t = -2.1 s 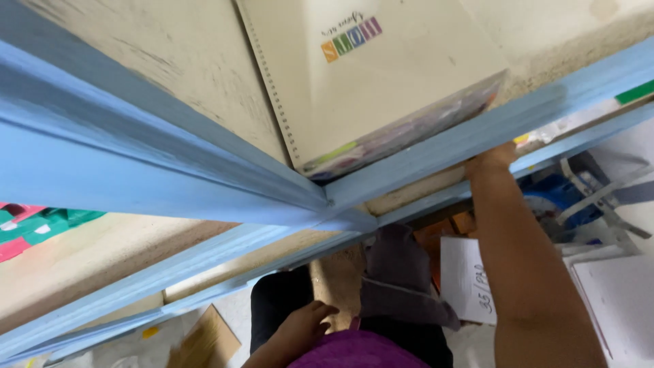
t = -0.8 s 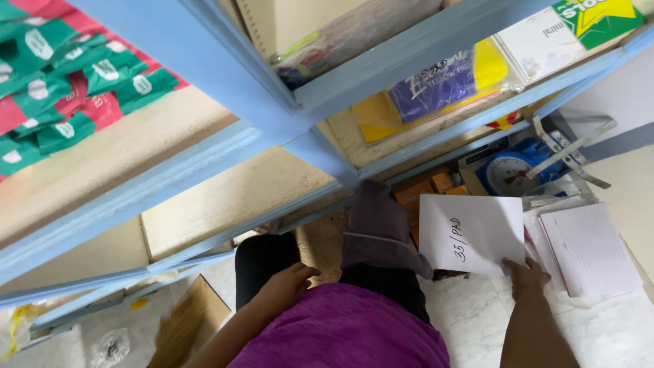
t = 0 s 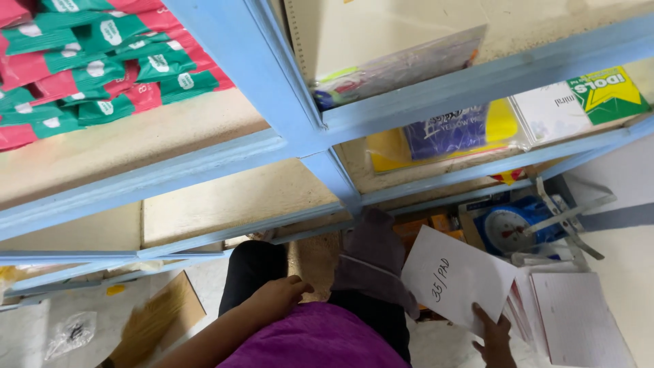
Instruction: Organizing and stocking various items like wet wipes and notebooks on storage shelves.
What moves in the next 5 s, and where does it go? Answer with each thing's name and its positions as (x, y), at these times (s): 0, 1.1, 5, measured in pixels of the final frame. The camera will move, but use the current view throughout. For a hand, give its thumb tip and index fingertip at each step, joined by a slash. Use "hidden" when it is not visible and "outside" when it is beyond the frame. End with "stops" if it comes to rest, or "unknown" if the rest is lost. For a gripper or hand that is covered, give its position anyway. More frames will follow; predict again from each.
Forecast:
left hand: (302, 300)/(313, 290) (302, 298)/(313, 287) (316, 332)/(325, 317)
right hand: (473, 305)/(489, 311) (468, 310)/(473, 302) (479, 255)/(489, 252)

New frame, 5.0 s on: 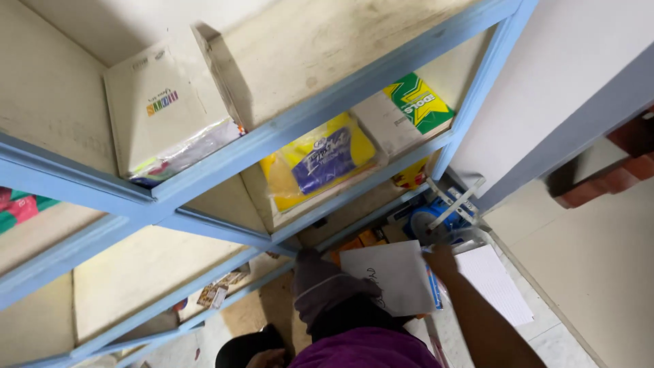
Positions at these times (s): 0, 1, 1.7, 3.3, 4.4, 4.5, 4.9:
white paper pad pack marked 35/PAD: (390, 278) (396, 285) (415, 274) (368, 301) (375, 255) (370, 249) (345, 243)
left hand: (287, 364)/(293, 347) (303, 362)/(306, 347) (307, 351)/(310, 335) (320, 330)/(307, 298) (326, 311)/(306, 271) (326, 306)/(306, 268) (317, 272)/(306, 251)
right hand: (418, 254)/(428, 249) (414, 273)/(424, 276) (433, 280)/(441, 258) unknown

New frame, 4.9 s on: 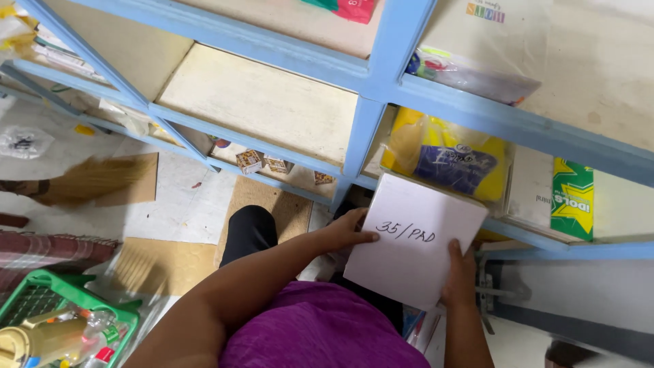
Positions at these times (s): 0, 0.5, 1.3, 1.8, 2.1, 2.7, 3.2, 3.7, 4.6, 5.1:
white paper pad pack marked 35/PAD: (414, 241) (402, 234) (408, 227) (408, 225) (409, 224) (412, 227) (416, 227) (417, 226) (479, 232) (585, 228)
left hand: (377, 240)/(375, 214) (368, 240)/(362, 220) (364, 247)/(358, 225) (362, 245)/(357, 223) (362, 244)/(357, 223) (356, 243)/(354, 222) (359, 243)/(356, 221) (360, 243)/(355, 221) (415, 250)/(413, 229) (488, 243)/(475, 216)
right hand: (455, 242)/(453, 233) (442, 241)/(437, 244) (431, 268)/(427, 273) (431, 266)/(427, 268) (431, 265)/(427, 269) (423, 261)/(419, 263) (426, 262)/(420, 264) (422, 269)/(422, 266) (475, 294)/(475, 283) unknown

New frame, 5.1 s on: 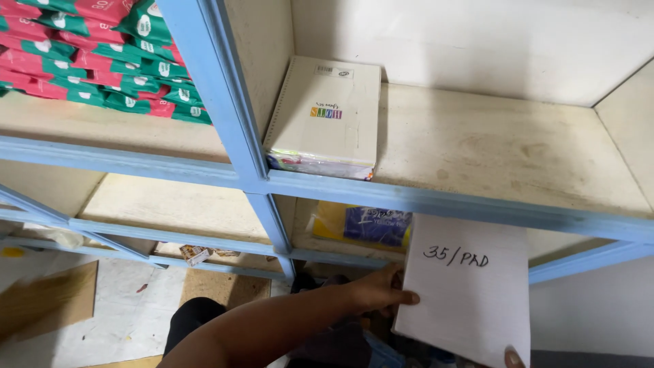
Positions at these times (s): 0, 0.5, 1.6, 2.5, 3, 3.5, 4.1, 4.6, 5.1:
white paper pad pack marked 35/PAD: (465, 286) (475, 241) (501, 191) (398, 251) stops
stack of lined writing pads with red binding: hidden hidden hidden outside outside outside outside (340, 193) (294, 210)
left hand: (417, 301)/(408, 271) (443, 272)/(430, 257) (449, 258)/(445, 218) (320, 334)/(336, 309) (272, 343)/(287, 323) (249, 348)/(264, 331) (264, 341)/(286, 317) (274, 327)/(299, 296) (291, 289)/(303, 236)

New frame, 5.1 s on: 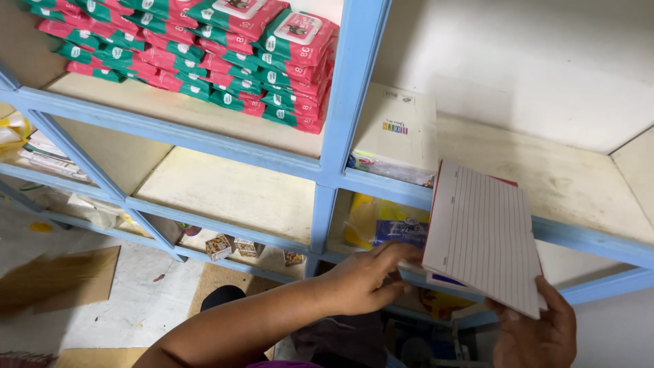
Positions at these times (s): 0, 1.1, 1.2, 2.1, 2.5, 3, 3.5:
stack of lined writing pads with red binding: (482, 235) (482, 235) (483, 236) (521, 228) (615, 206) (600, 190) (596, 175)
left hand: (403, 292)/(419, 252) (410, 291)/(432, 268) (407, 300)/(431, 267) (454, 269)/(478, 225) (566, 228)/(577, 188) (566, 220)/(576, 198) (564, 185)/(564, 169)
right hand: (514, 310)/(539, 283) (506, 318)/(528, 289) (502, 318)/(522, 289) (529, 289)/(551, 263) (646, 241)/outside (625, 246)/(638, 215) (547, 221)/(557, 196)

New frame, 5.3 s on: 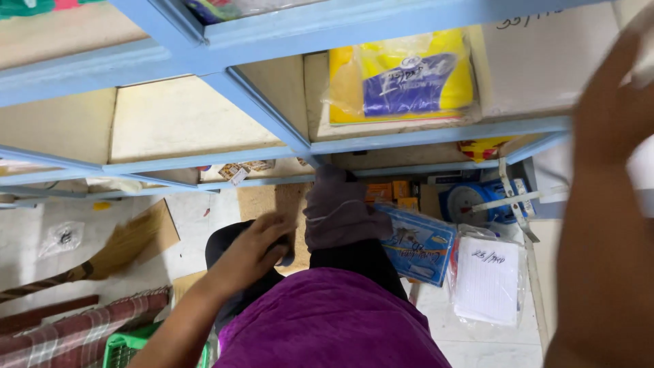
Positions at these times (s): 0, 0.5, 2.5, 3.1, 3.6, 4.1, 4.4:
blue plastic-wrapped package: (415, 245) (415, 245) (360, 256) (377, 248) (335, 204) (250, 144) (242, 149)
left hand: (284, 251)/(293, 223) (293, 273)/(304, 256) (275, 263)/(290, 241) (315, 268)/(307, 232) (274, 260)/(284, 233) (234, 199)/(232, 183) (223, 194)/(223, 182)
right hand: (534, 3)/(544, 10) (444, 278)/(443, 283) unknown

